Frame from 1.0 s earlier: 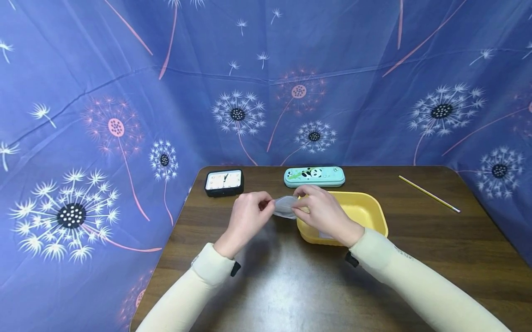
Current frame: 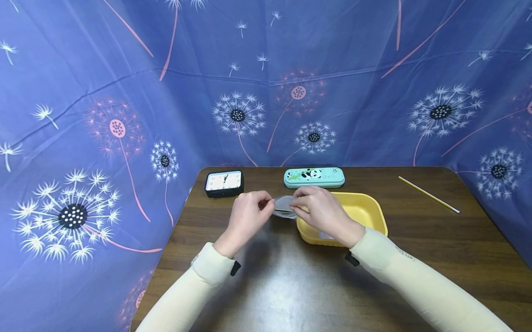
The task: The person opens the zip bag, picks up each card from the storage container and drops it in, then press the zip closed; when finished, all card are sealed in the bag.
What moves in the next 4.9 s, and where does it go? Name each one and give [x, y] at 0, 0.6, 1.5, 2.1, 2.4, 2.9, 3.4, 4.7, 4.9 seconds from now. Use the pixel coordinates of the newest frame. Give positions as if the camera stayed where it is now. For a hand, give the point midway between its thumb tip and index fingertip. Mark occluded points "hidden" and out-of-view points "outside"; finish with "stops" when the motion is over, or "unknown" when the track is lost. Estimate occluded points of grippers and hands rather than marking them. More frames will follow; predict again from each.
white paper card: [326, 235] [326, 235] [326, 235] [326, 235] [326, 235] [328, 224] [325, 221] hidden [273, 188]
right hand: [296, 209] [306, 196] [337, 211] [339, 223] [339, 223] [340, 217] [340, 213] [331, 190] [327, 191]

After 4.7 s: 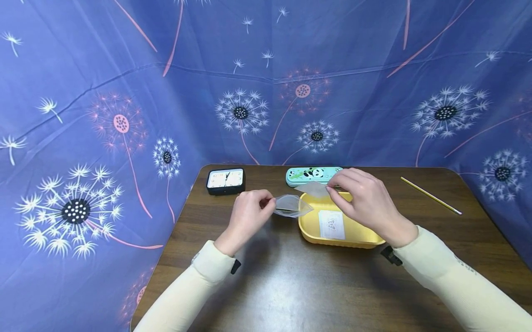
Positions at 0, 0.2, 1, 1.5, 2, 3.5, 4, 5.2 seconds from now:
white paper card: [313, 189] [306, 189] [293, 207] [290, 207] [289, 208] hidden hidden hidden
right hand: [336, 190] [332, 191] [312, 210] [303, 210] [299, 212] [323, 197] [339, 207] [339, 223]

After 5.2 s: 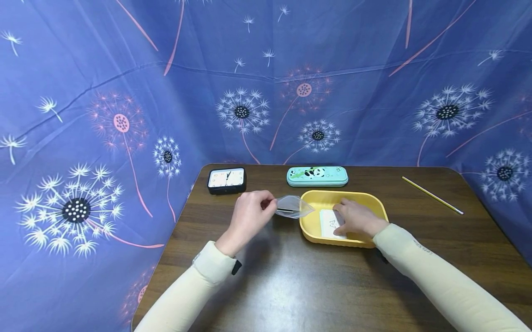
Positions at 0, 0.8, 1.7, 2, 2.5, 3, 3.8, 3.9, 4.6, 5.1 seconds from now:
white paper card: [332, 224] [339, 221] [333, 223] [326, 211] [317, 194] [297, 202] [294, 211] [293, 211] [291, 210] [289, 210]
right hand: [340, 223] [348, 214] [348, 215] [346, 206] [344, 193] [331, 200] [318, 213] [317, 212] [306, 209] [298, 210]

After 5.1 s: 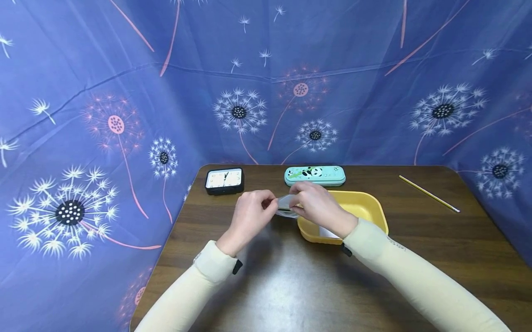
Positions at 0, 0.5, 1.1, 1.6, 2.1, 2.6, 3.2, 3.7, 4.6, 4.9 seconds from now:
white paper card: [327, 233] [327, 233] [327, 233] [327, 233] [327, 233] [327, 233] [327, 233] [328, 223] [330, 219] [330, 216]
right hand: [296, 210] [298, 210] [299, 204] [316, 196] [329, 199] [334, 210] [335, 222] [338, 220] [339, 212] [341, 208]

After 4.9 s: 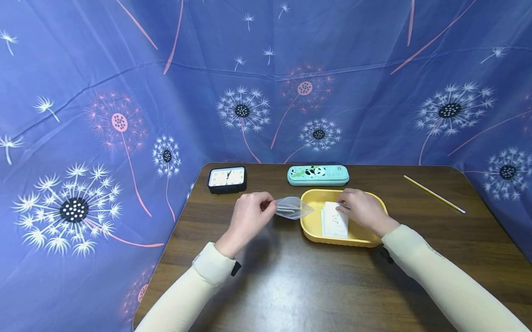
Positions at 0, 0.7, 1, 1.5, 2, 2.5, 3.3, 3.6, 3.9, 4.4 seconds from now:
white paper card: [336, 218] [338, 210] [329, 194] [309, 192] [297, 208] [292, 207] [288, 207] stops
right hand: [344, 208] [351, 202] [347, 193] [336, 193] [320, 208] [310, 211] [297, 209] stops

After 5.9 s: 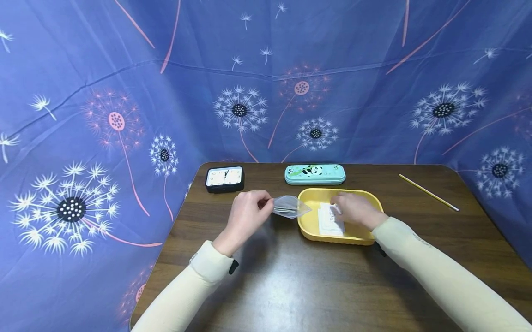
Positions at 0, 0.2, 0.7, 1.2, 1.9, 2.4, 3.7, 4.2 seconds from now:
white paper card: [332, 218] [332, 218] [332, 218] [332, 216] [334, 213] [335, 211] [306, 193] [292, 206]
right hand: [341, 213] [340, 215] [341, 216] [342, 219] [344, 208] [346, 204] [327, 196] [315, 211]

